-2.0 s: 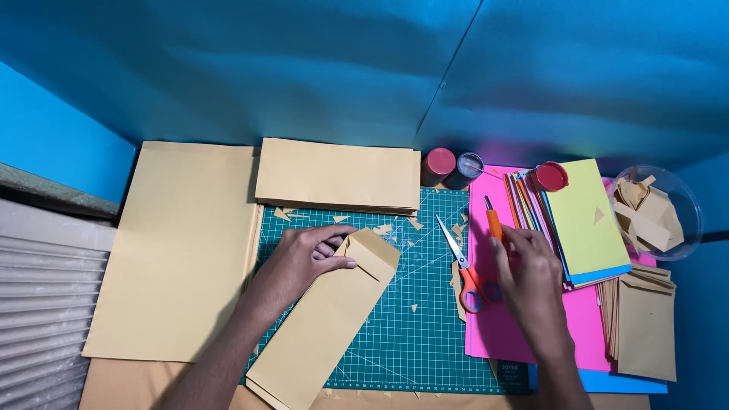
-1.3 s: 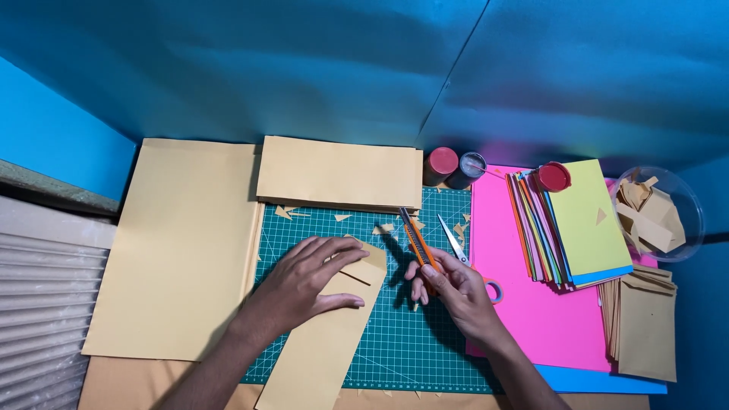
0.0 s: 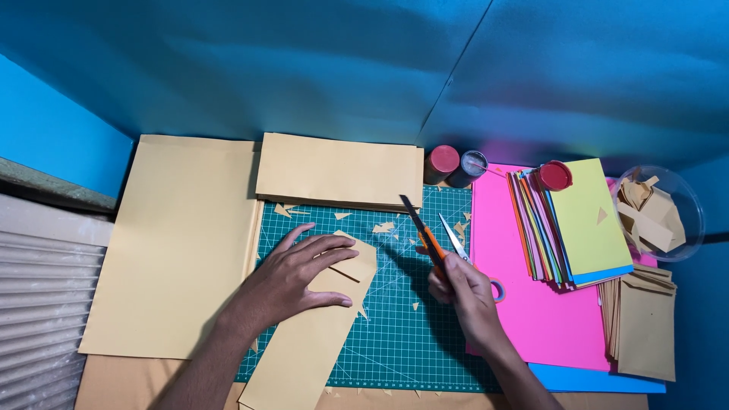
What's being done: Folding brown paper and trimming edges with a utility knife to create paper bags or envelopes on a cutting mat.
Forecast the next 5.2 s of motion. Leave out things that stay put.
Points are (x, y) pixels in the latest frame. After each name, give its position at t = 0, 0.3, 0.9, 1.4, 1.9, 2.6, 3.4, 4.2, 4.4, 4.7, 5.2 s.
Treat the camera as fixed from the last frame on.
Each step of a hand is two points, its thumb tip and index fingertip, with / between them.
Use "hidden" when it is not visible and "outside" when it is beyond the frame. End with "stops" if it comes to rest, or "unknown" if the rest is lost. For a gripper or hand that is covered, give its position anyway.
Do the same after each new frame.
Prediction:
orange utility knife: (433, 248) (422, 279) (408, 288) (413, 281) (410, 281) (409, 282) (412, 277) (408, 271) stops
left hand: (348, 307)/(356, 253) (342, 281)/(353, 254) (351, 293)/(360, 264) (355, 300)/(363, 265) (353, 304)/(370, 270) stops
right hand: (449, 258)/(418, 246) (429, 294)/(422, 272) (421, 309)/(406, 274) (422, 296)/(409, 268) (415, 295)/(407, 267) (417, 299)/(401, 269) (425, 294)/(403, 265) (424, 286)/(401, 262) (425, 287)/(402, 262) (426, 289)/(402, 261) (420, 282)/(397, 258)

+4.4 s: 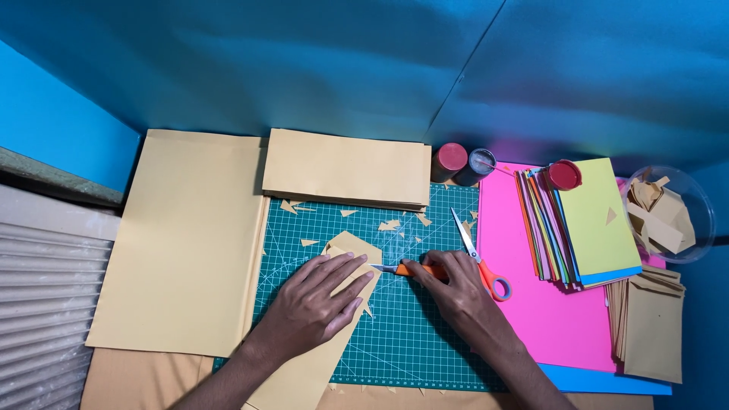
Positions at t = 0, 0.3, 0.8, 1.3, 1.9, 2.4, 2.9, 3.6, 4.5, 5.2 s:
orange utility knife: (412, 270) (412, 269) (410, 267) (409, 266) (407, 265) (401, 262) (398, 260) (397, 258) (388, 256) (384, 252)
left hand: (358, 304)/(374, 272) (357, 303)/(373, 271) (357, 302)/(372, 273) (356, 306)/(370, 274) (357, 305)/(370, 274) (358, 303)/(371, 275) (357, 304)/(370, 275) (361, 301)/(355, 266) stops
right hand: (430, 285)/(407, 260) (431, 287)/(408, 259) (426, 280)/(403, 256) (428, 279)/(403, 256) (426, 280)/(402, 254) (426, 276)/(397, 250) (419, 278)/(394, 249) (417, 279)/(393, 249) (403, 274)/(385, 245) (397, 272)/(380, 243)

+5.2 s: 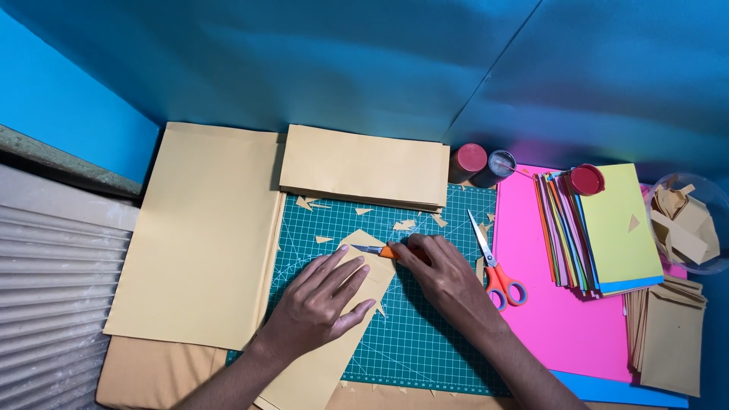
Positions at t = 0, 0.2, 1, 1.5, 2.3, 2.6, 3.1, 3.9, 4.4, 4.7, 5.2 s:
brown paper envelope with trimmed flaps: (327, 348) (327, 348) (327, 348) (327, 348) (327, 348) (327, 348) (338, 312) (339, 313) (359, 289) stops
orange utility knife: (398, 253) (397, 253) (394, 252) (394, 251) (417, 246) (447, 246) (477, 236) (531, 231) (532, 243) stops
brown paper offcut strip: hidden hidden hidden hidden (383, 282) (383, 278) (382, 274) (382, 274) (412, 263) (511, 244) (702, 207)
left hand: (373, 302)/(366, 269) (374, 303)/(367, 268) (373, 303)/(368, 268) (373, 303)/(367, 269) (373, 305)/(377, 275) (364, 299)/(389, 284) (377, 309)/(326, 248) (363, 273)/(339, 245) (378, 248)/(356, 219) (373, 242)/(359, 213) (374, 249)/(357, 215)
right hand: (410, 273)/(395, 244) (410, 271)/(395, 242) (405, 267)/(391, 244) (406, 265)/(390, 241) (422, 259)/(414, 231) (462, 249)/(441, 244) (475, 249)/(461, 220) (523, 244)/(537, 220) (400, 284)/(408, 235) (443, 258)/(436, 240) (707, 215)/(707, 187)

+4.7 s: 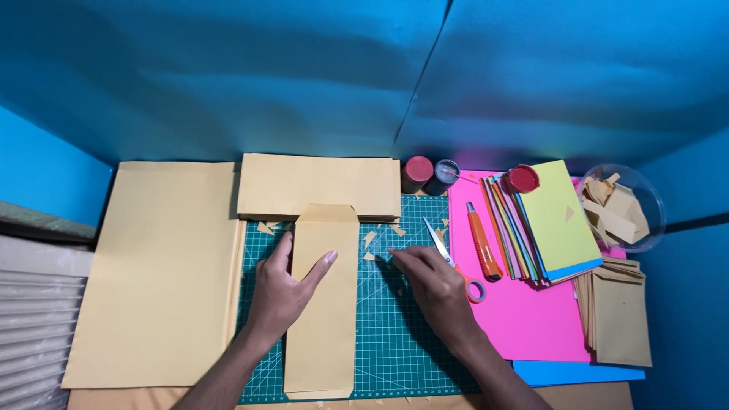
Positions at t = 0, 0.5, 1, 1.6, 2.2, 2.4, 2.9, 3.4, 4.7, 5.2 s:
brown paper envelope with trimmed flaps: (323, 301) (328, 301) (338, 300) (364, 320) (355, 327) (354, 304) (332, 250) (356, 293) (286, 279) (286, 279)
brown paper offcut strip: (465, 245) (621, 192) (616, 201) stops
left hand: (332, 259)/(318, 232) (336, 265)/(317, 234) (343, 265)/(326, 234) (367, 258)/(357, 253) (364, 267)/(356, 259) (334, 245)/(318, 222) (276, 217)/(203, 194) (346, 269)/(351, 261) (366, 273)/(367, 247) (370, 286)/(372, 247)
right hand: (401, 266)/(393, 249) (627, 199)/(625, 174) (480, 225)/(469, 220) (387, 257)/(383, 245) (396, 247)/(384, 233) (371, 276)/(369, 251) (390, 267)/(391, 246) (404, 248)/(415, 211) (466, 184)/(467, 166) (477, 167)/(476, 162)

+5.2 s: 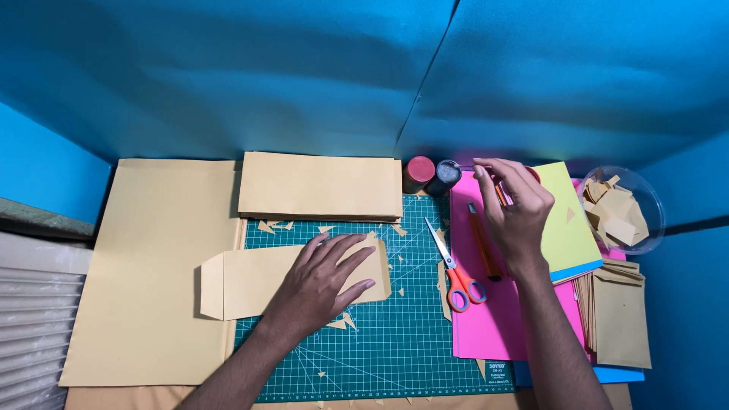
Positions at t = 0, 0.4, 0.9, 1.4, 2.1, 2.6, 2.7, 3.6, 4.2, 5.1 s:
thin pink glue applicator stick: (468, 169) (469, 168) (426, 226) (396, 244) (396, 248) (395, 249) (394, 247) (392, 252) (392, 252) (392, 258)
left hand: (369, 287)/(371, 247) (369, 287)/(372, 249) (380, 305)/(382, 257) (374, 305)/(385, 268) (375, 305)/(384, 274) (375, 305)/(384, 274) (376, 305)/(383, 275) (370, 294)/(379, 282) (367, 295)/(379, 288) (370, 295)/(372, 283)
right hand: (479, 168)/(477, 163) (483, 167)/(478, 162) (447, 221)/(438, 217) (409, 248)/(405, 235) (400, 251)/(398, 242) (402, 251)/(399, 242) (403, 251)/(400, 241) (401, 253)/(397, 246) stops

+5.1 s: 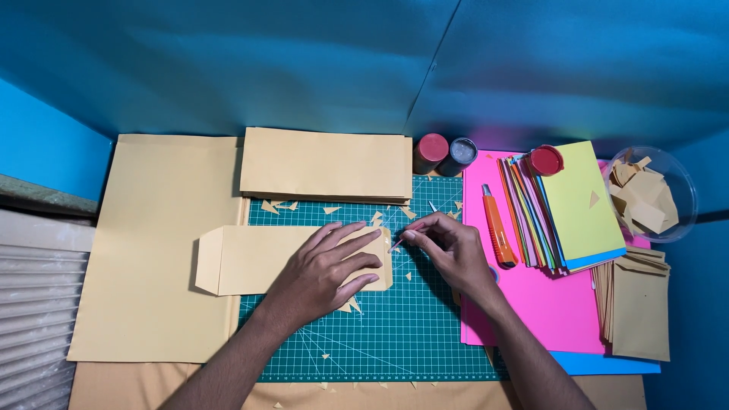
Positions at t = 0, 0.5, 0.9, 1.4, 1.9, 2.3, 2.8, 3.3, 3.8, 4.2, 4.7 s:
thin pink glue applicator stick: (400, 241) (398, 243) (397, 245) (399, 244) (396, 253) (394, 255) (392, 259) (392, 261) stops
right hand: (404, 235)/(402, 227) (406, 236)/(402, 223) (405, 240)/(400, 226) (408, 238)/(400, 225) (403, 245)/(394, 235) (402, 247)/(393, 236) (398, 253)/(391, 241) (396, 252)/(392, 240) (394, 257)/(391, 246) stops

